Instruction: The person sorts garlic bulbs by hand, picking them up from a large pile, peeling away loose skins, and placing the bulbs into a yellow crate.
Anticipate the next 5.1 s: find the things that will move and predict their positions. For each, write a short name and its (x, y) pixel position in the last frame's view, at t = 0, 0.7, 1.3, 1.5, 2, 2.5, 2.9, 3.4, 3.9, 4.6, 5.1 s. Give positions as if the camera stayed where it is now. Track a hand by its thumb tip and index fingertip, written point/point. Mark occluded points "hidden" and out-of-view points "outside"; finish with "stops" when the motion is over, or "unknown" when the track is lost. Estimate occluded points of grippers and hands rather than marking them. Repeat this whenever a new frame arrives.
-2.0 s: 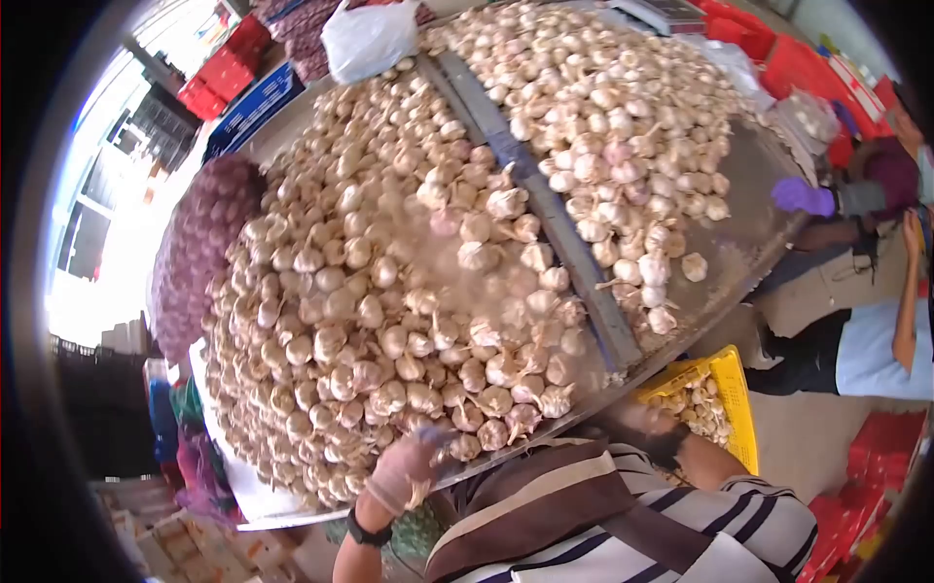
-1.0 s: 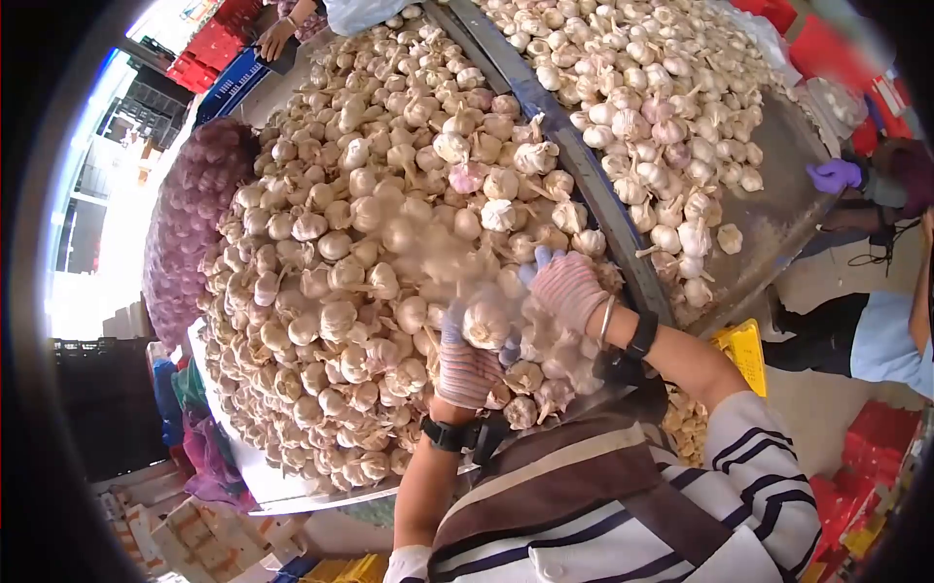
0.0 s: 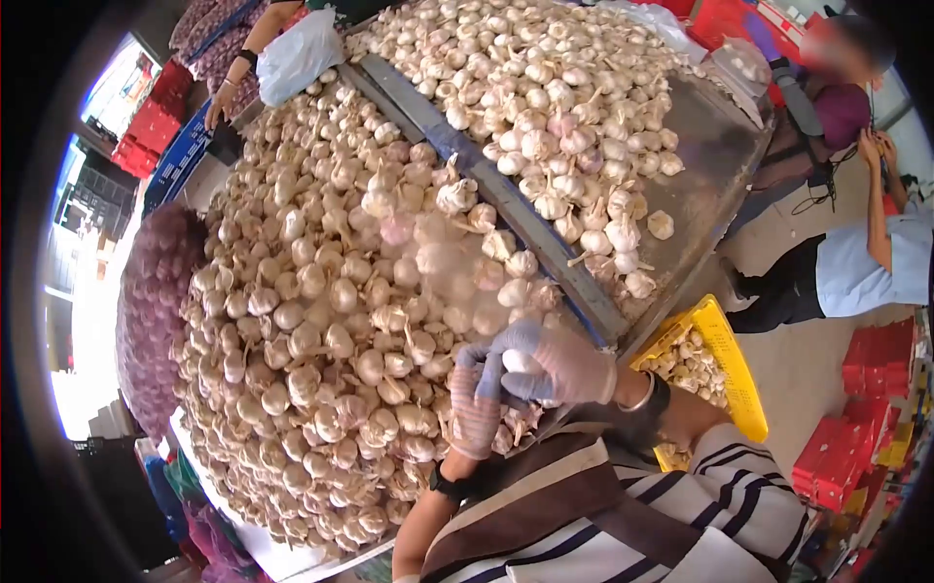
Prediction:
garlic bulb: hidden hidden (510, 291) (510, 291) (513, 282) (546, 347) (536, 364) (508, 353) hidden hidden hidden
garlic bulb: hidden hidden hidden hidden (493, 323) (493, 369) (482, 375) hidden hidden hidden hidden
left hand: (495, 362)/(495, 347) (495, 363)/(490, 352) (486, 339)/(482, 320) (494, 333)/(488, 320) (509, 341)/(491, 299) (519, 381)/(498, 345) (464, 355)/(482, 350) (469, 353)/(467, 351) (492, 365)/(491, 354) (493, 375)/(491, 353) (421, 376)/(468, 360)
right hand: (507, 381)/(497, 341) (560, 225)/(548, 199) (578, 241)/(573, 220) (530, 290)/(527, 273) (521, 293)/(513, 274) (549, 328)/(527, 336) (524, 361)/(504, 347) (509, 369)/(498, 328) (530, 335)/(519, 316) (612, 347)/(603, 315) (513, 303)/(513, 298)

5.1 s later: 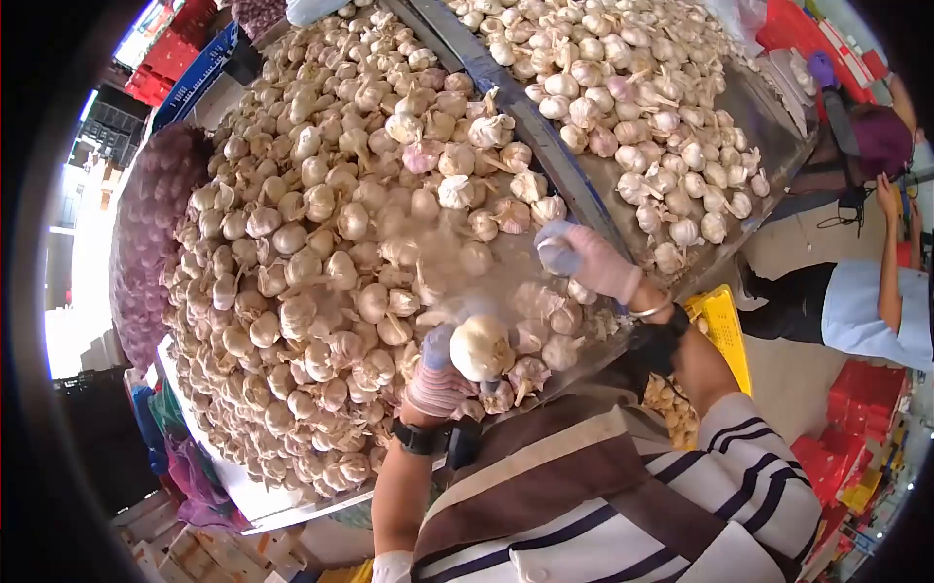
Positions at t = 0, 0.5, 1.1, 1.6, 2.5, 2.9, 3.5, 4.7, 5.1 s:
large cream garlic bulb: (480, 350) (442, 354) (398, 363) (545, 274) hidden hidden hidden hidden hidden
small white garlic bulb: (582, 289) (582, 289) (521, 282) hidden hidden hidden hidden hidden hidden
garlic bulb: hidden hidden hidden hidden (493, 285) (456, 312) hidden hidden hidden
tan garlic bulb: hidden hidden hidden hidden hidden (445, 375) hidden (742, 347) hidden
left hand: (434, 321)/(486, 308) (411, 327)/(449, 316) (372, 349)/(386, 329) (558, 361)/(550, 302) (504, 341)/(494, 320) (463, 401)/(429, 352) (407, 410)/(410, 401) (702, 425)/(734, 412) (459, 331)/(451, 313)
right hand: (544, 253)/(541, 247) (673, 375)/(652, 344) (520, 288)/(504, 286) (584, 244)/(548, 251) (501, 298)/(481, 269) (449, 320)/(428, 290) (438, 341)/(420, 328) (730, 386)/(708, 365) (721, 334)/(726, 320)

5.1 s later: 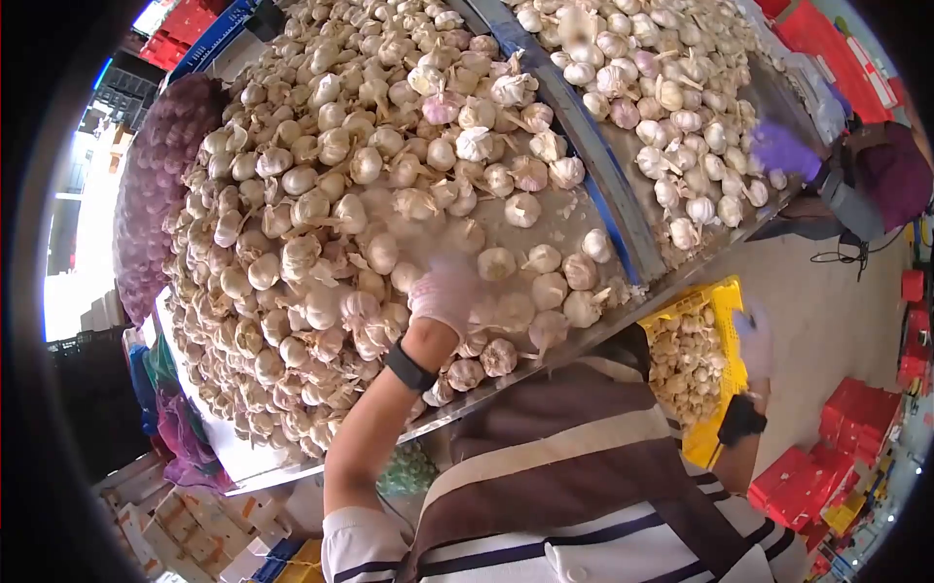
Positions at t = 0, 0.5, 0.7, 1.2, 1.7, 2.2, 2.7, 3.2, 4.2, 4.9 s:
garlic bulb: hidden (415, 259) (554, 247) hidden hidden hidden hidden hidden hidden hidden
large cream garlic bulb: hidden hidden hidden hidden (506, 263) (552, 270) (621, 206) hidden hidden hidden
bright white garlic bulb: (474, 143) (474, 143) (474, 143) (474, 143) (474, 143) (474, 143) (474, 143) (474, 143) (467, 147) (573, 225)
flaky garlic bulb: hidden hidden hidden hidden hidden hidden hidden hidden (477, 293) (422, 299)
left hand: (465, 286)/(459, 267) (452, 285)/(431, 244) (549, 323)/(560, 268) (515, 274)/(515, 244) (541, 294)/(519, 243) (540, 298)/(532, 285) (552, 271)/(541, 230) (536, 214)/(529, 197) (429, 289)/(473, 271) (387, 290)/(420, 270)
right hand: (732, 318)/(737, 304) (522, 333)/(511, 300) (557, 297)/(552, 262) (685, 285)/(694, 242) (641, 233)/(636, 211) (548, 305)/(536, 230) (610, 187)/(601, 187) (542, 176)/(538, 161) (470, 163)/(464, 131) (569, 238)/(577, 212)

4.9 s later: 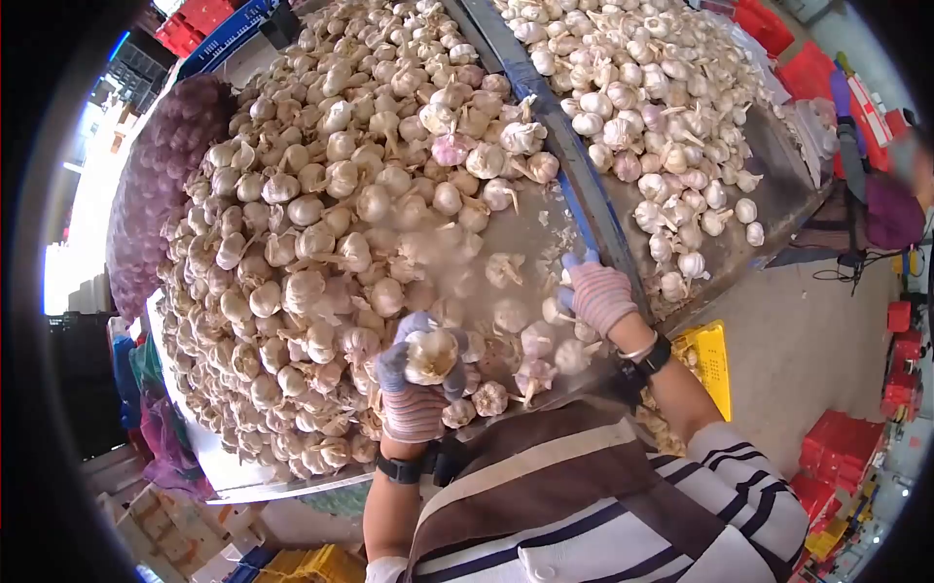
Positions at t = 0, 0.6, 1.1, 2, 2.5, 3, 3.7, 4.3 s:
flaky garlic bulb: (430, 354) (550, 249) hidden hidden hidden hidden hidden hidden
large white garlic bulb: hidden hidden hidden hidden hidden (505, 330) (607, 169) hidden
left hand: (398, 345)/(429, 325) (535, 343)/(507, 280) (473, 281)/(472, 270) (546, 327)/(549, 326) (514, 326)/(516, 307) (474, 308)/(505, 302) (469, 331)/(456, 293) (441, 361)/(438, 351)
right hand: (565, 290)/(574, 265) (606, 257)/(579, 244) (505, 282)/(494, 254) (570, 371)/(566, 312) (562, 323)/(550, 300) (537, 350)/(535, 334) (672, 185)/(602, 174) (477, 348)/(469, 337)

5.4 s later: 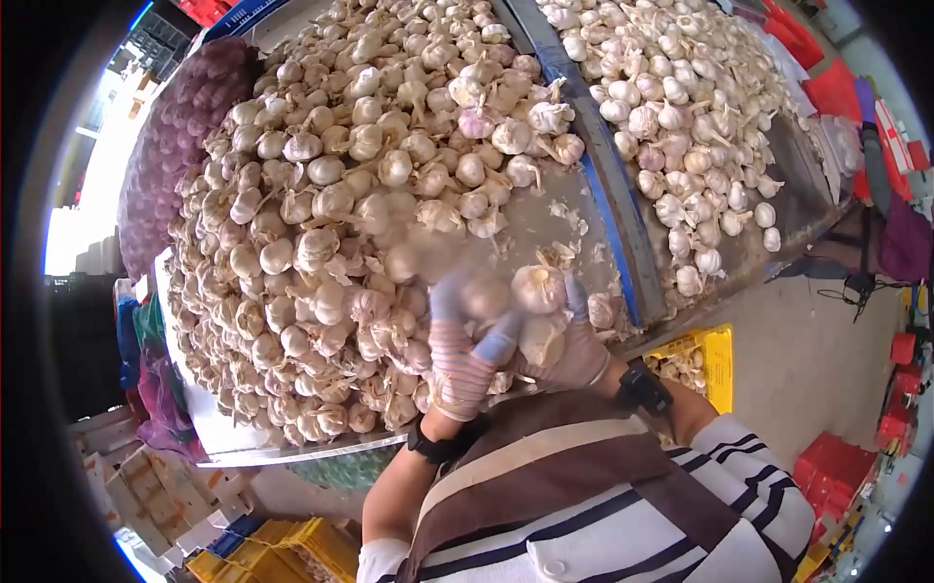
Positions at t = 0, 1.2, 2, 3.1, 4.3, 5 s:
pinkish garlic bulb: hidden (505, 339) (659, 200) hidden hidden hidden
left hand: (518, 322)/(478, 271) (519, 354)/(517, 324) (423, 402)/(395, 370) (371, 376)/(351, 349) (415, 388)/(399, 360) (423, 345)/(397, 289)
right hand: (581, 272)/(502, 284) (566, 355)/(537, 345) (705, 192)/(643, 161) (480, 387)/(460, 386) (525, 281)/(486, 299) (536, 274)/(486, 306)

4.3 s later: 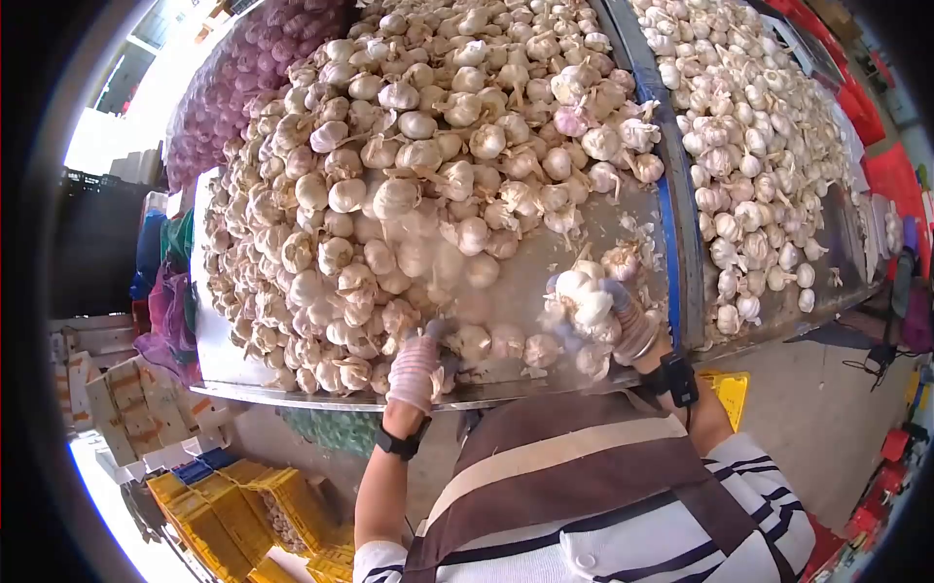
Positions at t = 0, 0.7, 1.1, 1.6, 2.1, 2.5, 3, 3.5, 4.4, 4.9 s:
handful of garlic bulbs: (584, 299) (586, 309) (573, 327) (598, 312) (768, 401) hidden hidden hidden hidden hidden
garlic bulb: hidden hidden (463, 324) (496, 320) (751, 401) hidden hidden hidden hidden hidden
garlic bulb: hidden hidden hidden hidden hidden (591, 290) (582, 280) (740, 385) hidden hidden
left hand: (455, 359)/(446, 329) (476, 319)/(462, 259) (490, 344)/(496, 292) (503, 345)/(520, 296) (760, 425)/(767, 378) (545, 222)/(544, 201) (534, 235)/(539, 226) (715, 412)/(754, 361) (470, 290)/(466, 279) (474, 265)/(461, 234)
right hand: (603, 278)/(557, 287) (608, 274)/(554, 293) (599, 288)/(546, 302) (626, 286)/(574, 289) (763, 389)/(751, 377) (709, 353)/(713, 334) (583, 298)/(583, 278) (740, 393)/(728, 363) (544, 242)/(545, 236) (479, 214)/(468, 189)

